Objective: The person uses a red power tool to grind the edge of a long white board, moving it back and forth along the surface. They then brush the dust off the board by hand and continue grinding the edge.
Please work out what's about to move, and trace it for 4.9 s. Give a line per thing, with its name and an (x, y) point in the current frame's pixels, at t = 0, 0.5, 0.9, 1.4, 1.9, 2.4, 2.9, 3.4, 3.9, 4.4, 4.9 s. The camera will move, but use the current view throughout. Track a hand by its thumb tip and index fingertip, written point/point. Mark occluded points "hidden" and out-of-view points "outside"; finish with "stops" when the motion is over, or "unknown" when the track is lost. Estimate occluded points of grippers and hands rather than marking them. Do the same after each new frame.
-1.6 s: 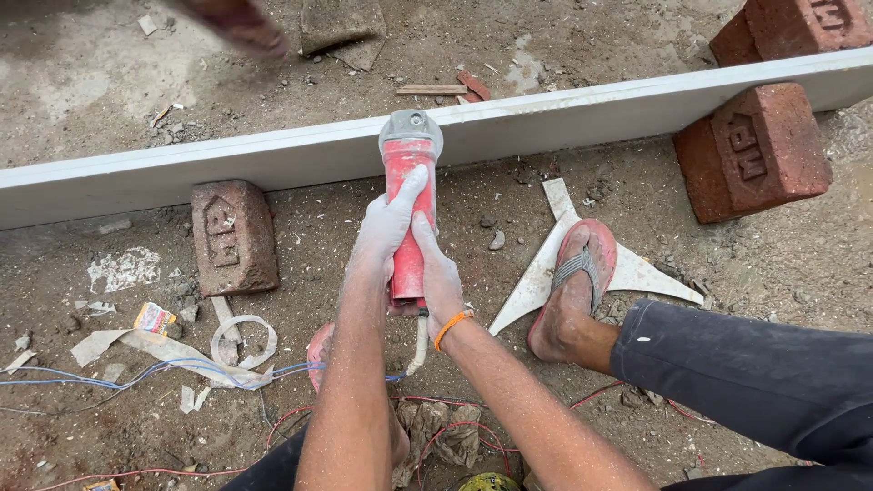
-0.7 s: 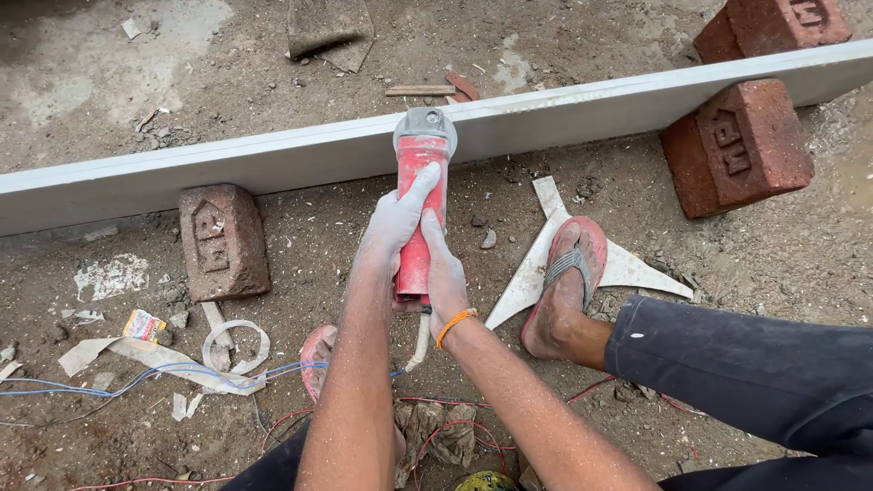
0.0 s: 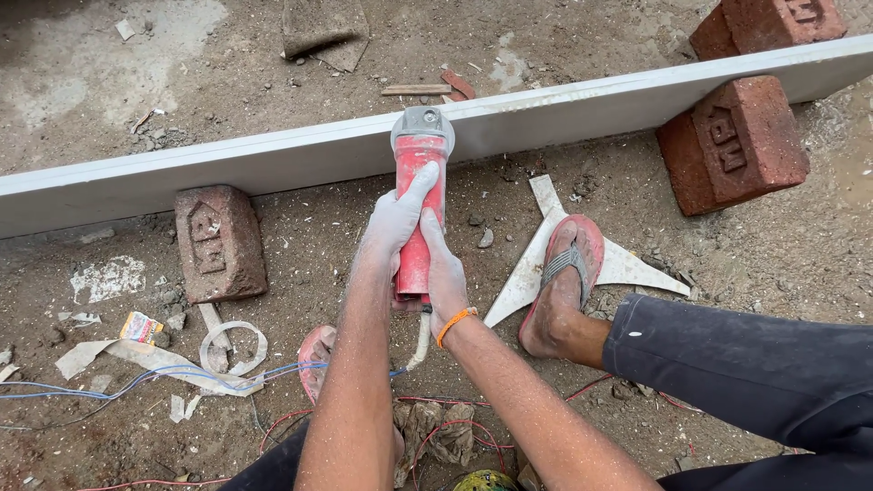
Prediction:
red angle grinder: (419, 202) (426, 200) (404, 203) (431, 200) (431, 199) (419, 199) (416, 201) (451, 198) (446, 194) (420, 198) (425, 197)
left hand: (431, 170)/(435, 194) (440, 168)/(443, 191) (417, 173)/(425, 197) (442, 166)/(443, 192) (442, 164)/(446, 190) (433, 165)/(439, 191) (431, 168)/(436, 194) (463, 164)/(459, 194) (457, 157)/(459, 186) (436, 162)/(441, 189) (443, 167)/(446, 195)
right hand: (429, 216)/(399, 247) (436, 214)/(406, 239) (417, 219)/(391, 248) (437, 213)/(408, 237) (438, 213)/(410, 240) (432, 212)/(403, 237) (430, 214)/(401, 240) (459, 208)/(428, 229) (454, 205)/(424, 227) (433, 210)/(405, 238) (442, 210)/(413, 233)

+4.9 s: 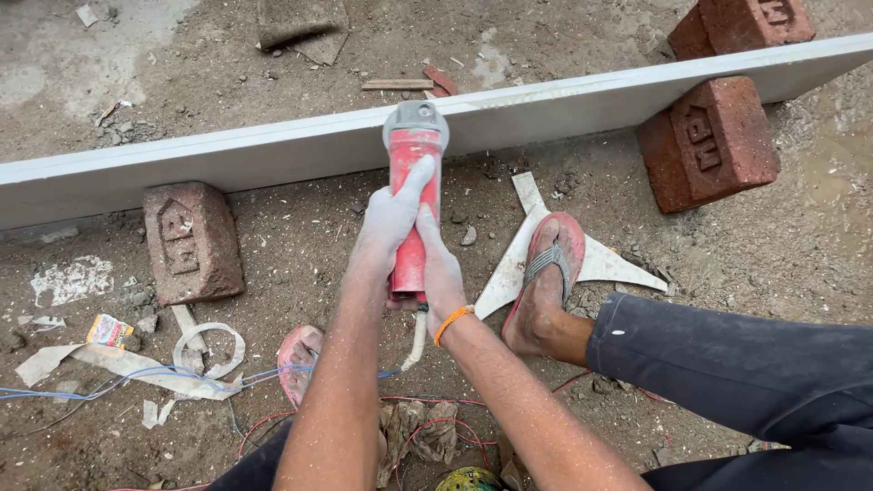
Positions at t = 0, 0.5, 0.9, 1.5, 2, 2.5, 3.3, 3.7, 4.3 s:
red angle grinder: (413, 198) (455, 196) (375, 210) (396, 210) (409, 211) (410, 209) (358, 225) (300, 197) (271, 173)
left hand: (432, 168)/(434, 196) (466, 165)/(457, 191) (386, 177)/(395, 202) (409, 183)/(415, 197) (422, 179)/(426, 198) (422, 177)/(429, 199) (369, 206)/(373, 211) (313, 190)/(314, 190) (283, 169)/(288, 172)
right hand: (430, 213)/(400, 235) (464, 211)/(434, 222) (392, 227)/(371, 264) (415, 227)/(388, 257) (424, 224)/(393, 258) (425, 224)/(394, 258) (376, 245)/(359, 264) (366, 190)/(391, 159) (446, 159)/(419, 97)

